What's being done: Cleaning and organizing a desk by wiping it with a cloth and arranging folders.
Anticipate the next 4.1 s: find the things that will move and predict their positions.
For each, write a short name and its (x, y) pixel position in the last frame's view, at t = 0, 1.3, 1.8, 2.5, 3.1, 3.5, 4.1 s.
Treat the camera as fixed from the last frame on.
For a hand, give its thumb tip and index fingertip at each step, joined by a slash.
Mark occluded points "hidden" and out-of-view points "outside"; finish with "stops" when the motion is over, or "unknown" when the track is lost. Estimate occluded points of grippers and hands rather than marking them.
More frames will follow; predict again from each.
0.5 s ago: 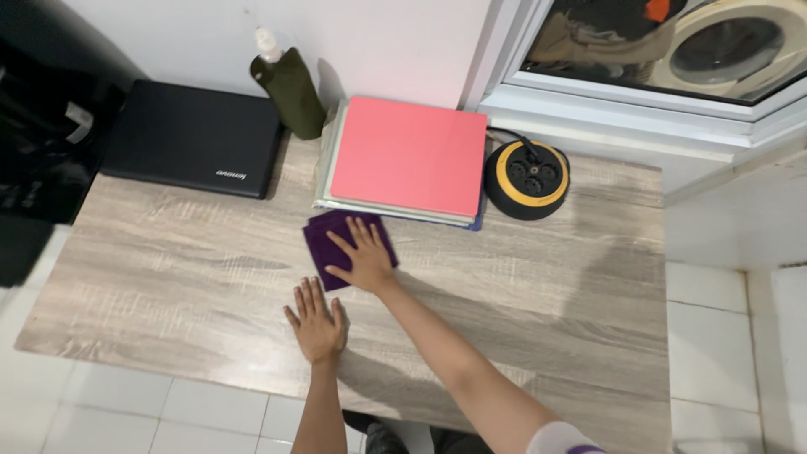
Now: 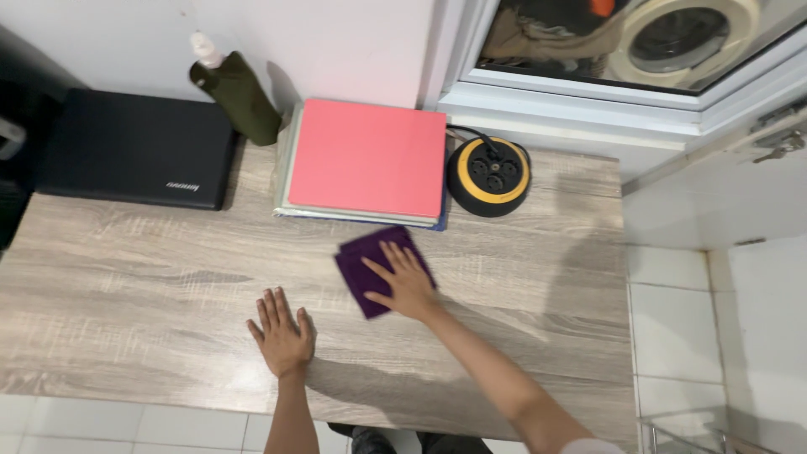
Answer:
purple cloth: (385, 270) (467, 258) (517, 261) (552, 212) (560, 171) (591, 184) (596, 323)
right hand: (365, 296)/(363, 257) (441, 255)/(443, 228) (486, 269)/(484, 229) (521, 212)/(540, 184) (532, 166)/(545, 142) (562, 174)/(585, 154) (557, 321)/(577, 292)

